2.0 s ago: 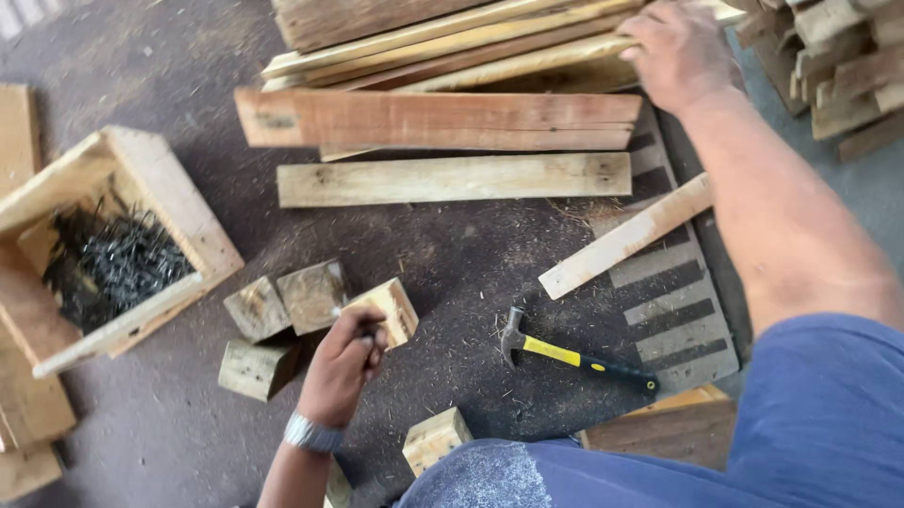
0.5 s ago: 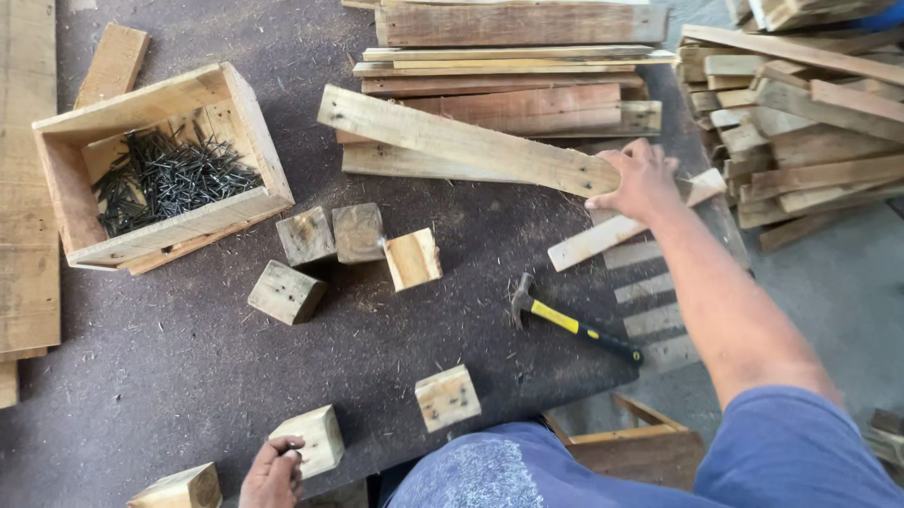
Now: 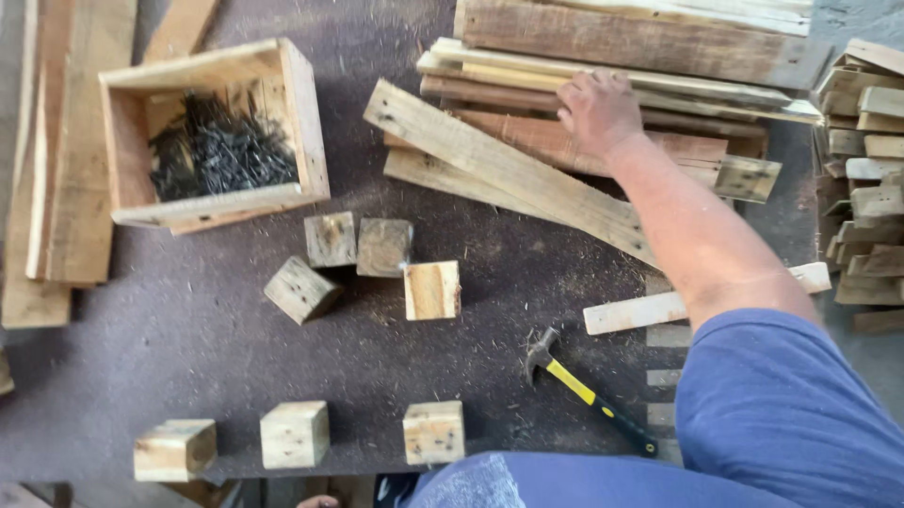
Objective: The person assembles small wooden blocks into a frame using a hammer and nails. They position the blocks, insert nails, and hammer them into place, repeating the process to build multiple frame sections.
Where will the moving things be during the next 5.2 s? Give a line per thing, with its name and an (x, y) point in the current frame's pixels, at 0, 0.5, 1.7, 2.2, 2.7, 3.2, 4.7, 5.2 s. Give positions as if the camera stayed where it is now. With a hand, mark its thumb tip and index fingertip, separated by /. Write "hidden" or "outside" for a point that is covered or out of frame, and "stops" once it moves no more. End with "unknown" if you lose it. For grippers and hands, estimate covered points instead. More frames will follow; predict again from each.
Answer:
plank with one pale and one reddish face: (586, 106) (624, 64) (285, 440) (311, 424) (346, 416) (323, 425) (315, 443) (347, 427)
wooden block with dark nail marks: (434, 432) (434, 432) (434, 432) (456, 432) (454, 420) (452, 408) (435, 441) (450, 416)
left hand: (346, 484)/(351, 475) (330, 470)/(334, 461) (235, 488)/(222, 433) (162, 451)/(135, 444) (170, 450)/(157, 448) (166, 452)/(159, 452) (161, 459)/(152, 460) (168, 451)/(161, 450)
right hand: (559, 110)/(567, 89) (596, 39)/(612, 53) (335, 472)/(314, 431) (450, 441)/(466, 415) (480, 424)/(493, 413) (483, 438)/(490, 425) (457, 483)/(450, 433) (469, 456)/(468, 408)

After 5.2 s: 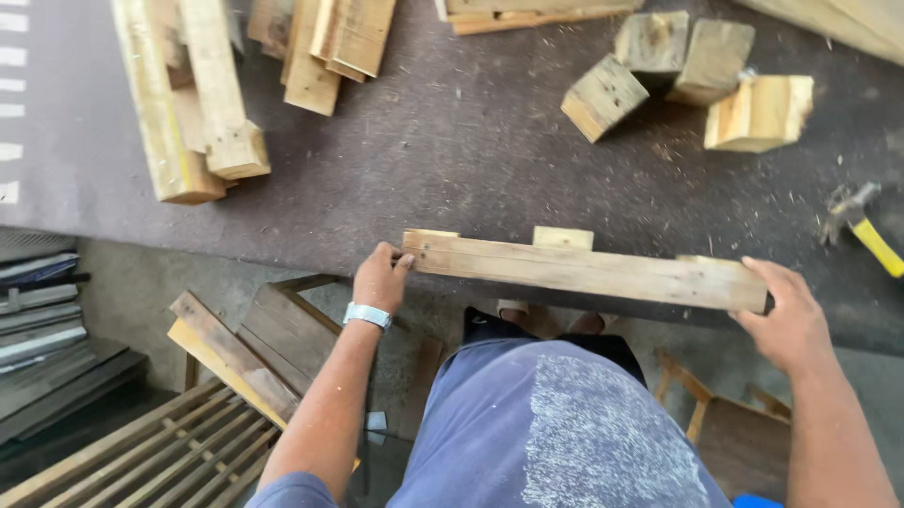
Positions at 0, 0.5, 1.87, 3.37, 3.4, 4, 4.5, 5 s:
plank with one pale and one reddish face: (582, 271) (575, 268) (667, 285) (642, 284) (641, 285) (623, 279) (612, 271) (610, 273)
wooden block with dark nail marks: (720, 268) (722, 269) (720, 291) (710, 277) (710, 277) (710, 277) (724, 278) (725, 278)
yellowish wooden block with brown knot: (429, 238) (440, 240) hidden hidden hidden hidden (442, 256) (442, 256)
left hand: (409, 256)/(397, 258) (436, 253)/(425, 236) (691, 318)/(729, 272) (640, 306)/(676, 260) (638, 306)/(671, 261) (661, 275)/(634, 263) (633, 303)/(648, 257) (642, 314)/(663, 258)
right hand: (734, 312)/(749, 260) (727, 311)/(776, 250) (707, 319)/(728, 267) unknown

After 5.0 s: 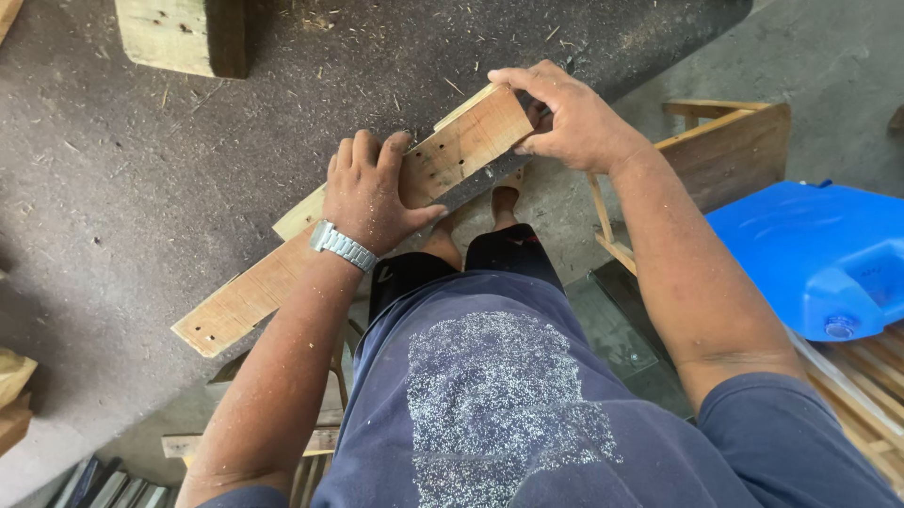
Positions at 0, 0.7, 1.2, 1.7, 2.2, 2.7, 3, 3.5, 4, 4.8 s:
claw hammer with yellow and black handle: outside outside outside outside (623, 111) outside (707, 184) (814, 324) (589, 174) (612, 35)
plank with one pale and one reddish face: (356, 220) (74, 292) (243, 298) (225, 263) (216, 253) (216, 253) (216, 253) (216, 253) (216, 253) (239, 232)
wooden block with dark nail marks: (483, 107) (479, 123) (479, 123) (479, 123) (482, 123) (492, 117) stops
left hand: (439, 213)/(407, 142) outside (144, 351)/(172, 356) (177, 324)/(205, 347) (482, 171)/(440, 98) (483, 163)/(454, 104) (489, 162)/(457, 97) (489, 166)/(459, 101) (486, 169)/(457, 101) (278, 239)/(250, 183)
right hand: (518, 155)/(492, 74) (524, 202)/(516, 139) (433, 234)/(388, 179) outside (605, 181)/(610, 179) (613, 317)/(608, 285) (616, 249)/(617, 252) (641, 310)/(634, 276) (575, 224)/(590, 220) (554, 146)/(534, 57)

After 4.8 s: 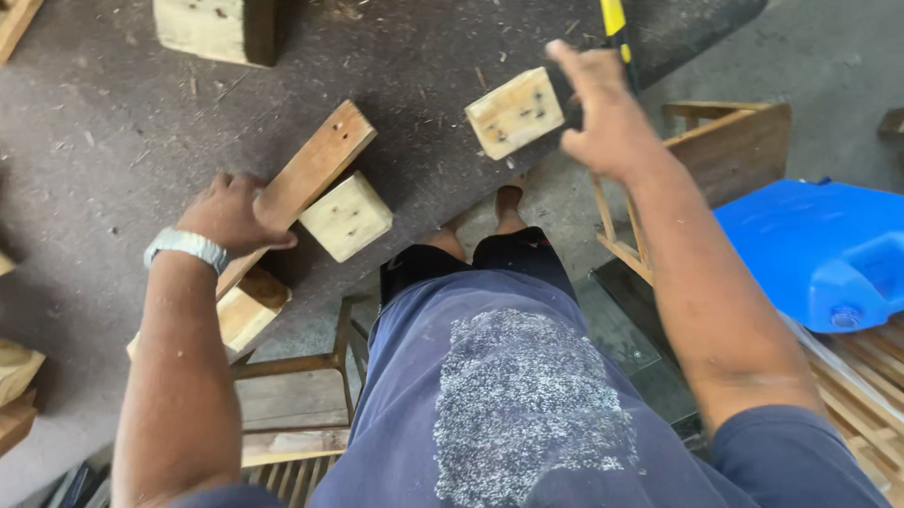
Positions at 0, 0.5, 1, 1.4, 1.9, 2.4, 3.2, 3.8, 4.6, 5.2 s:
claw hammer with yellow and black handle: (614, 20) (614, 20) (614, 20) (614, 20) (614, 20) (614, 20) (649, 16) (663, 168) (636, 195) (605, 193)
plank with one pale and one reddish face: (257, 226) (342, 206) (472, 187) (496, 179) (507, 167) (497, 165) (475, 197) (449, 219) (393, 241) (439, 218)
wooden block with dark nail marks: (516, 113) (542, 118) (549, 119) (558, 115) (549, 117) (530, 114) (530, 114) hidden hidden (520, 133)
metal nail: hidden hidden hidden hidden hidden hidden (539, 118) (570, 125) (563, 132) (559, 138)
left hand: (293, 234)/(265, 178) (373, 232)/(357, 159) (469, 218)/(469, 133) (540, 173)/(535, 100) (542, 171)/(541, 101) (541, 157)/(522, 94) (548, 128)/(545, 124) (572, 134)/(571, 125) (559, 144)/(557, 133) (523, 171)/(514, 104)
right hand: (572, 140)/(555, 52) (561, 149)/(555, 68) (567, 159)/(562, 61) (574, 154)/(565, 68) (580, 147)/(566, 75) (614, 114)/(594, 42) (679, 51)/(692, 31) (696, 212)/(694, 186) (628, 234)/(630, 230) (624, 233)/(606, 235)

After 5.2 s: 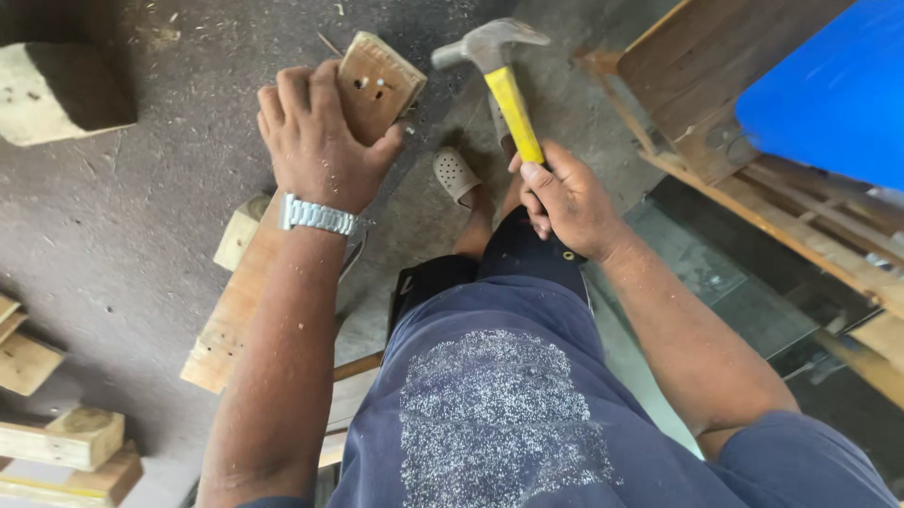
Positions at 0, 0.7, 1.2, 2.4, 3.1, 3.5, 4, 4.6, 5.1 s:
claw hammer with yellow and black handle: (517, 120) (514, 65) (512, 76) (497, 72) (461, 130) (489, 164) (458, 127) hidden (458, 127)
plank with one pale and one reddish face: (294, 223) (299, 184) (304, 188) (295, 189) (234, 268) (240, 273) (237, 277) (251, 274) (238, 283)
wooden block with dark nail marks: (403, 85) (385, 72) (385, 74) (382, 71) hidden hidden hidden hidden hidden
left hand: (394, 133)/(331, 63) (393, 133)/(337, 51) (394, 136)/(333, 50) (384, 135)/(335, 38) (364, 128)/(295, 49) (365, 139)/(296, 55) (357, 125)/(277, 42) (364, 139)/(298, 58) (359, 135)/(282, 52)
right hand: (529, 166)/(517, 175) (538, 112)/(524, 135) (539, 115)/(528, 137) (518, 119)/(506, 138) (497, 172)/(508, 147) (493, 154)/(509, 170) (493, 161)/(517, 147) (685, 248)/(668, 194) (500, 169)/(528, 152)

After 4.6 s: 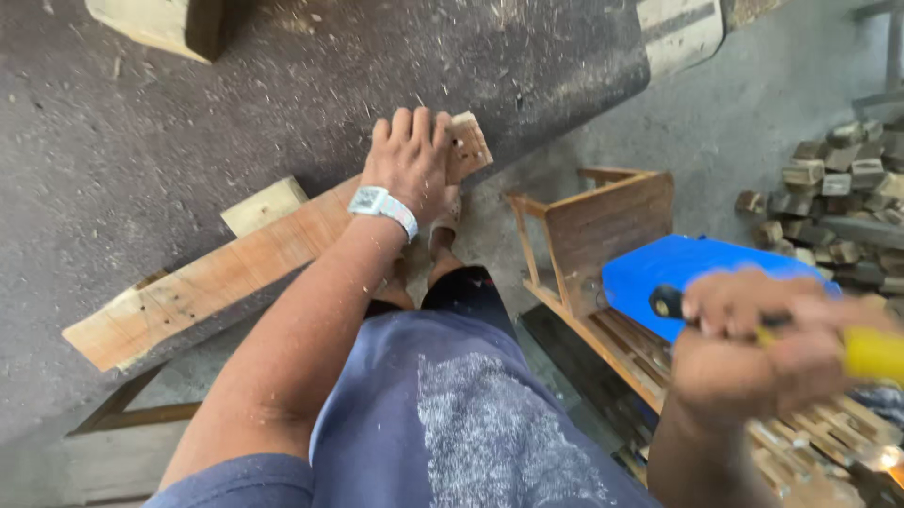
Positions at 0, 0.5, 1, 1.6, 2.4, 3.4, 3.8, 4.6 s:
claw hammer with yellow and black handle: (864, 353) (520, 210) (577, 178) (525, 206) (526, 196) (205, 167) (63, 222) (63, 222)
plank with one pale and one reddish face: (280, 247) (270, 250) (275, 246) (276, 249) (274, 243) (276, 233) (200, 278) (186, 297)
yellowish wooden block with brown knot: (138, 294) (138, 294) (138, 294) (138, 294) (138, 294) (138, 294) (148, 321) (145, 316)
left hand: (443, 187)/(437, 117) (451, 184)/(439, 111) (450, 199)/(436, 119) (452, 184)/(440, 116) (443, 186)/(437, 113) (170, 355)/(47, 321) (170, 333)/(99, 286) (179, 331)/(110, 286)
right hand: (701, 304)/(691, 281) (531, 247)/(548, 244) (580, 227)/(589, 199) (552, 229)/(567, 220) (548, 227)/(555, 215) (274, 175)/(231, 149) (186, 341)/(86, 295) (187, 333)/(114, 294)

